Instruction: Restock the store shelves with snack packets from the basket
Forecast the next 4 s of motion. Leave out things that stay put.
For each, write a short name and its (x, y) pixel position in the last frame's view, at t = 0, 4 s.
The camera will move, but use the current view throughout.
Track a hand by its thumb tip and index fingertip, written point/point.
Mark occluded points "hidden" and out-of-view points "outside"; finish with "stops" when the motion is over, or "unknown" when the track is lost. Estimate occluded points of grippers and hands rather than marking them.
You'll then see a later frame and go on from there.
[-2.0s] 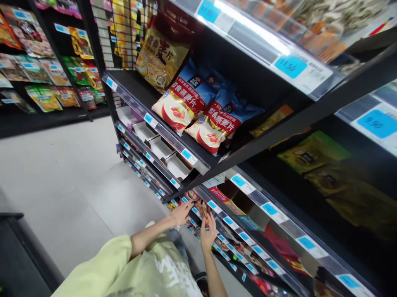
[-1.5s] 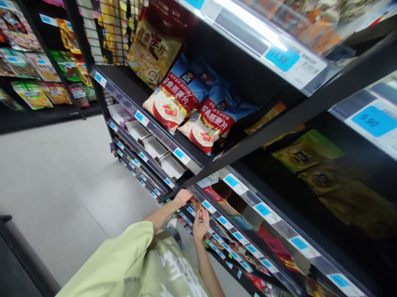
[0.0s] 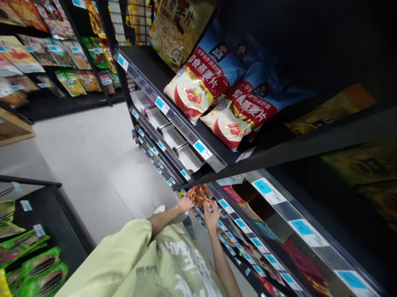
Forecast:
left hand: (192, 204)/(195, 204) (197, 198)/(201, 198)

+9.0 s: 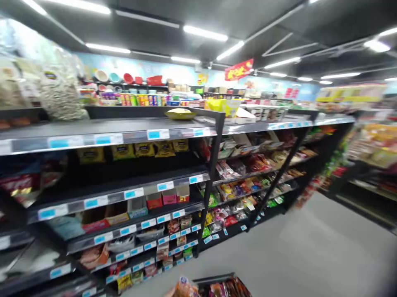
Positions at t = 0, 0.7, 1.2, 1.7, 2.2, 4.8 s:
bunch of orange snack packets: hidden outside (238, 296) outside outside outside

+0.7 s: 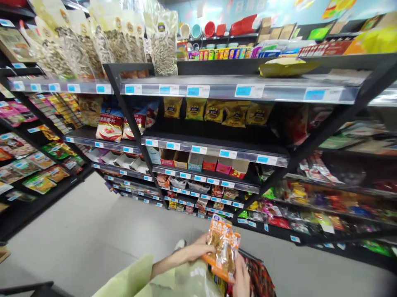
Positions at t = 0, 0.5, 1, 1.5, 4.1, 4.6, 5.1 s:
bunch of orange snack packets: (222, 246) (273, 270) (232, 250) (228, 249) (199, 225) (207, 224) (206, 217)
left hand: (216, 253)/(221, 236) (216, 237)/(215, 225) (234, 265)/(235, 247) (226, 254)/(225, 245) (202, 220)/(196, 217) (215, 226)/(208, 221) (213, 223)/(203, 214)
right hand: (234, 256)/(233, 249) (272, 275)/(279, 278) (244, 258)/(237, 248) (234, 260)/(237, 252) (218, 238)/(219, 228) (218, 229)/(216, 231) (214, 232)/(212, 224)

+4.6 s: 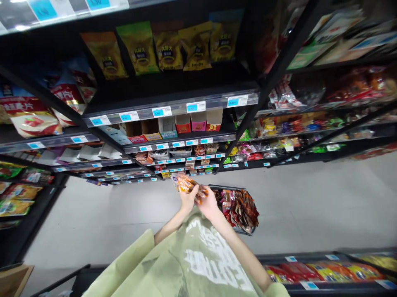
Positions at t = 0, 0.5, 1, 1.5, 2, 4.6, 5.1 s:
bunch of orange snack packets: (191, 186) (189, 181) (193, 183) (200, 182) (202, 181) (164, 185) (161, 182)
small reddish-brown snack display box: (145, 158) (145, 158) (145, 158) (145, 158) (145, 158) (135, 160) (132, 164)
left hand: (198, 186)/(192, 184) (196, 183)/(186, 179) (192, 185)/(186, 175) (196, 181)/(192, 173) (192, 179)/(188, 174) (148, 163)/(139, 162) (147, 169)/(140, 169)
right hand: (201, 186)/(200, 189) (197, 191)/(195, 185) (193, 195)/(199, 185) (205, 188)/(204, 185) (208, 185)/(207, 184) (161, 195)/(163, 189) (158, 192)/(160, 187)

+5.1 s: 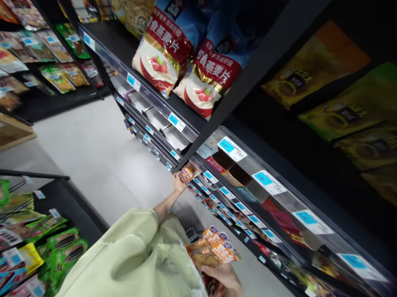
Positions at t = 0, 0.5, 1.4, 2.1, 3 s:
bunch of orange snack packets: (212, 249) (190, 184) (190, 179) stops
small reddish-brown snack display box: (188, 173) (180, 177) stops
right hand: (204, 263)/(205, 250) (194, 192)/(199, 183) (191, 179)/(194, 172) (191, 177)/(193, 169) (194, 181)/(193, 172)

